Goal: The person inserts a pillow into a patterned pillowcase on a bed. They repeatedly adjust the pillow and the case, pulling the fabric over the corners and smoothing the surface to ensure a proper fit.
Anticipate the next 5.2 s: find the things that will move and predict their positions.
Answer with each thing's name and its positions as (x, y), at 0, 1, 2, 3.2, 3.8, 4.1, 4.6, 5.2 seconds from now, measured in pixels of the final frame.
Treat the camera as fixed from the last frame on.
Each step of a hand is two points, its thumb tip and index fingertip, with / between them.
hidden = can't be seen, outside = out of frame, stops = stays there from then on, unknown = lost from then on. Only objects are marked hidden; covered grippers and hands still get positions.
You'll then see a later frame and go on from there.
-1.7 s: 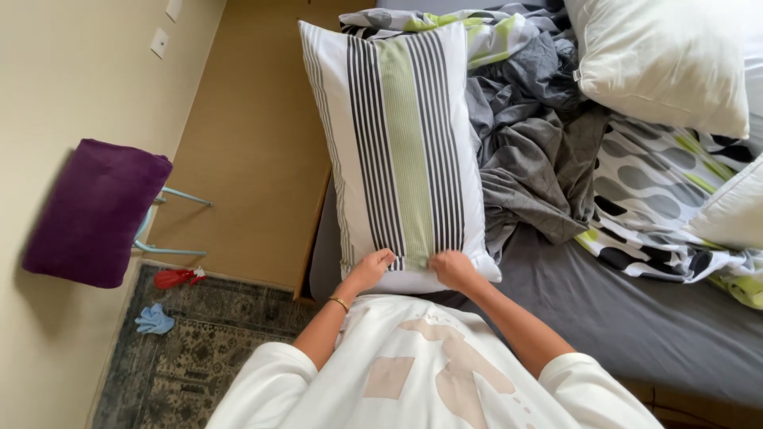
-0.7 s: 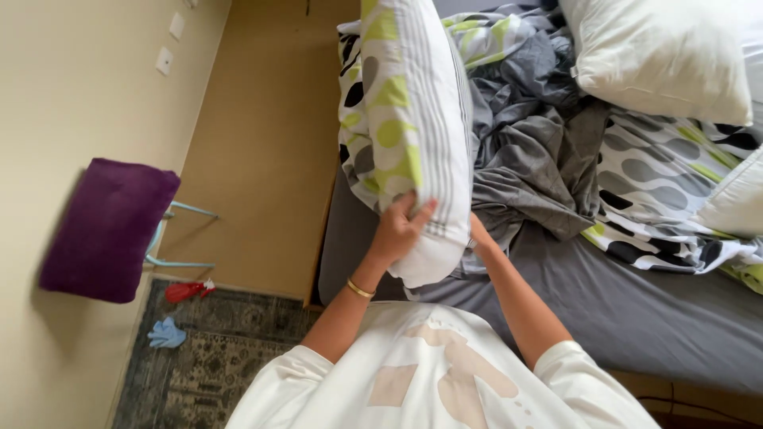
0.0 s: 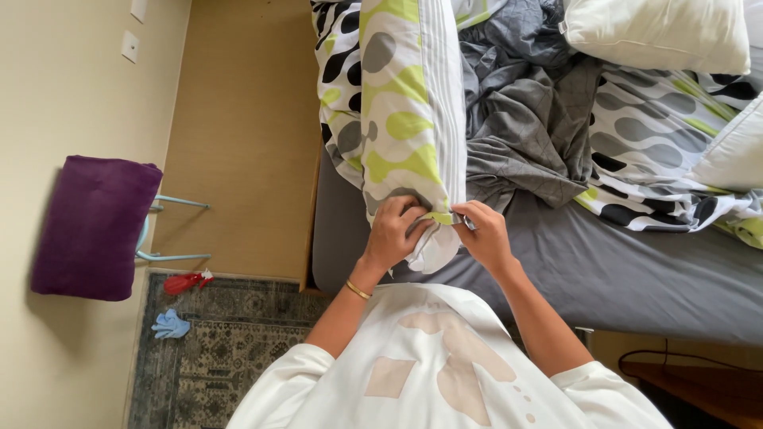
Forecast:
pillow in patterned pillowcase: (414, 119) (420, 133) (426, 147) (391, 132) (393, 137) (392, 136) (393, 140) (397, 146)
left hand: (434, 221)/(426, 214) (404, 254)/(406, 266) (429, 302)/(418, 313) (478, 237)/(473, 236) (389, 229)/(388, 227) (381, 237)/(380, 235) (387, 264)/(386, 267) (372, 264)/(368, 274)
right hand: (451, 218)/(449, 211) (447, 250)/(438, 252) (447, 278)/(449, 284) (458, 101)/(458, 114) (430, 228)/(432, 234) (431, 253)/(433, 256) (433, 264)/(438, 267) (440, 243)/(443, 245)

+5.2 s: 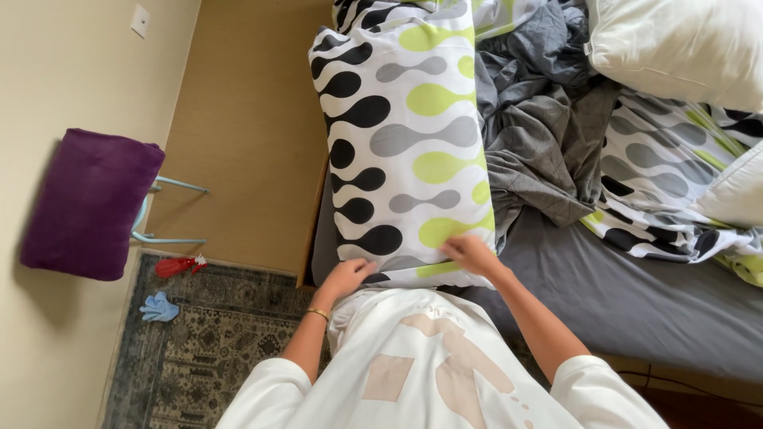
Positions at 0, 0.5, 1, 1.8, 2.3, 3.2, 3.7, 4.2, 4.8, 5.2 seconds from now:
pillow in patterned pillowcase: (409, 149) (401, 151) (419, 120) (418, 129) (423, 139) (426, 147) (426, 147) (416, 139) (436, 107) (429, 117)
left hand: (376, 266)/(370, 276) (364, 212)/(355, 203) (442, 221)/(444, 204) (406, 231)/(402, 242) (420, 266)/(408, 279) (419, 291)/(406, 308) (416, 302)/(400, 315) (439, 282)/(407, 280) (355, 231)/(359, 240) (374, 214)/(369, 193)
right hand: (445, 250)/(447, 252) (446, 206)/(481, 190) (460, 208)/(461, 191) (438, 252)/(440, 244) (446, 251)/(444, 253) (448, 276)/(446, 289) (444, 274)/(443, 281) (463, 162)/(459, 192) (383, 200)/(392, 196) (419, 214)/(422, 199)

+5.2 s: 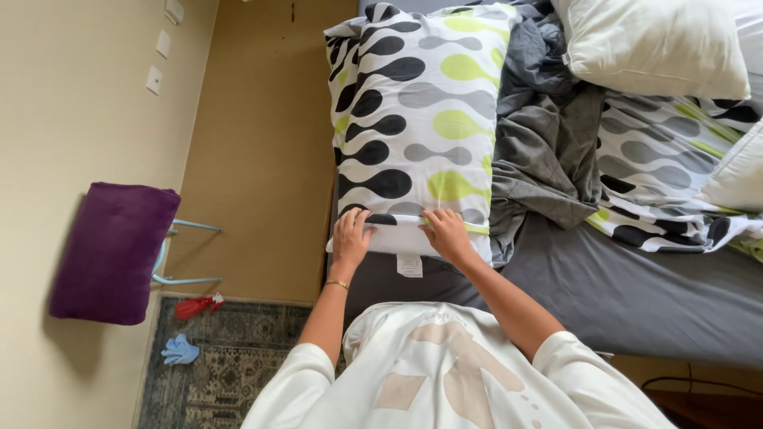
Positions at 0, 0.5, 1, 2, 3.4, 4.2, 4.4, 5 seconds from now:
pillow in patterned pillowcase: (421, 133) (427, 129) (419, 140) (415, 147) (452, 130) (462, 135) (470, 151) (469, 162)
left hand: (376, 231)/(369, 210) (381, 226)/(383, 224) (386, 256)/(383, 263) (355, 225)/(353, 230) (434, 224)/(438, 207) (429, 222)/(431, 233) (442, 244)/(429, 257) (425, 265)/(418, 281)
right hand: (419, 227)/(421, 213) (429, 230)/(427, 232) (429, 239)/(429, 242) (428, 232)/(453, 204) (462, 243)/(483, 223) (476, 247)/(467, 245) (473, 278)/(465, 285) (455, 300)/(446, 308)

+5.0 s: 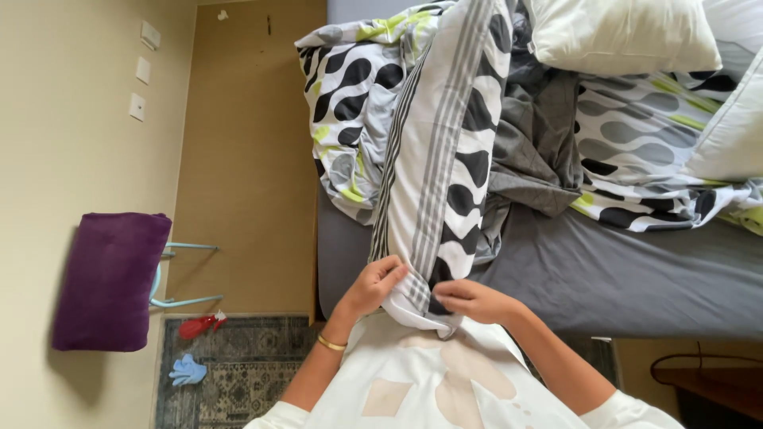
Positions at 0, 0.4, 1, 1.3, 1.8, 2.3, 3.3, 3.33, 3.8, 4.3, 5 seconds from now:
pillow in patterned pillowcase: (441, 161) (442, 168) (414, 159) (377, 150) (366, 157) (362, 163) (371, 170) (371, 166) (376, 166) (387, 132) (407, 138)
left hand: (407, 269)/(401, 285) (411, 295)/(398, 311) (394, 263)/(393, 288) (449, 257)/(440, 261) (380, 257)/(382, 250) (375, 263)/(377, 275) (358, 267)/(357, 273) (351, 262)/(350, 268) (346, 215)/(348, 222) (421, 194)/(411, 218) (426, 233)/(428, 237)
right hand: (442, 300)/(434, 308) (446, 321)/(445, 331) (392, 156)/(416, 182) (446, 110)/(449, 131) (428, 240)/(422, 230) (409, 241)/(412, 242) (421, 259)/(429, 262) (425, 250)/(431, 253) (430, 216)/(456, 200) (423, 253)/(428, 213) (471, 234)/(465, 224)

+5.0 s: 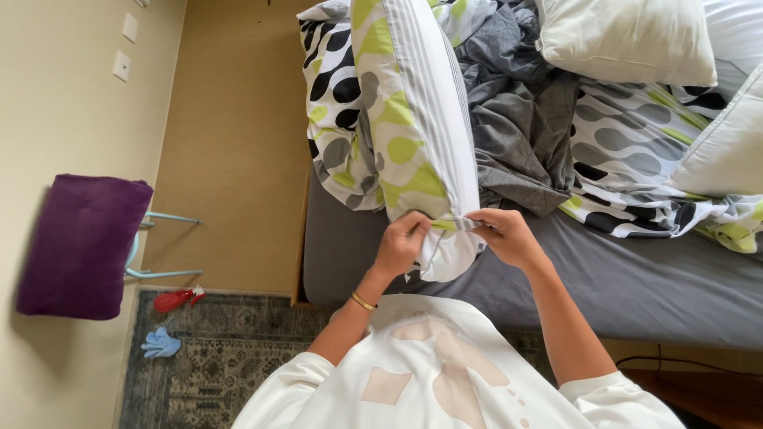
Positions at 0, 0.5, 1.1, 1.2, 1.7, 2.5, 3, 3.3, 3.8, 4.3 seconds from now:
pillow in patterned pillowcase: (417, 125) (397, 136) (413, 151) (416, 152) (421, 156) (426, 161) (388, 136) (428, 152) (447, 155) (402, 130)
left hand: (430, 223)/(431, 228) (418, 225)/(408, 247) (404, 260)/(390, 280) (406, 264)/(390, 285) (394, 289)/(392, 303) (410, 305)/(389, 319) (366, 232)/(364, 258) (449, 244)/(433, 247) (403, 251)/(396, 250) (377, 247)/(371, 247)
right hand: (474, 228)/(468, 217) (430, 233)/(426, 231) (437, 260)/(445, 275) (434, 261)/(440, 268) (426, 294)/(434, 301) (451, 225)/(459, 246) (364, 127)/(378, 155) (471, 153)/(485, 175) (476, 158)/(484, 165) (467, 125)/(465, 132)

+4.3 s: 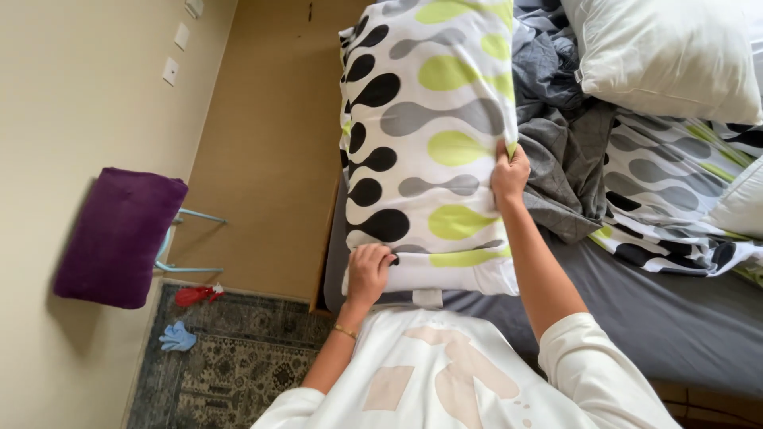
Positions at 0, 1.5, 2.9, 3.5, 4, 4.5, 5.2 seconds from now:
pillow in patterned pillowcase: (432, 143) (421, 154) (423, 172) (440, 144) (441, 140) (437, 152) (433, 161)
left hand: (398, 256)/(391, 256) (390, 252)/(387, 244) (366, 249)/(363, 257) (432, 210)/(423, 219) (439, 247)/(420, 254) (441, 263)/(415, 272) (435, 264)/(420, 284)
right hand: (496, 142)/(494, 149) (460, 248)/(454, 242) (467, 249)/(468, 251) (460, 219)/(473, 198) (458, 257)/(454, 248) (453, 273)/(448, 282) (459, 284)/(453, 276)

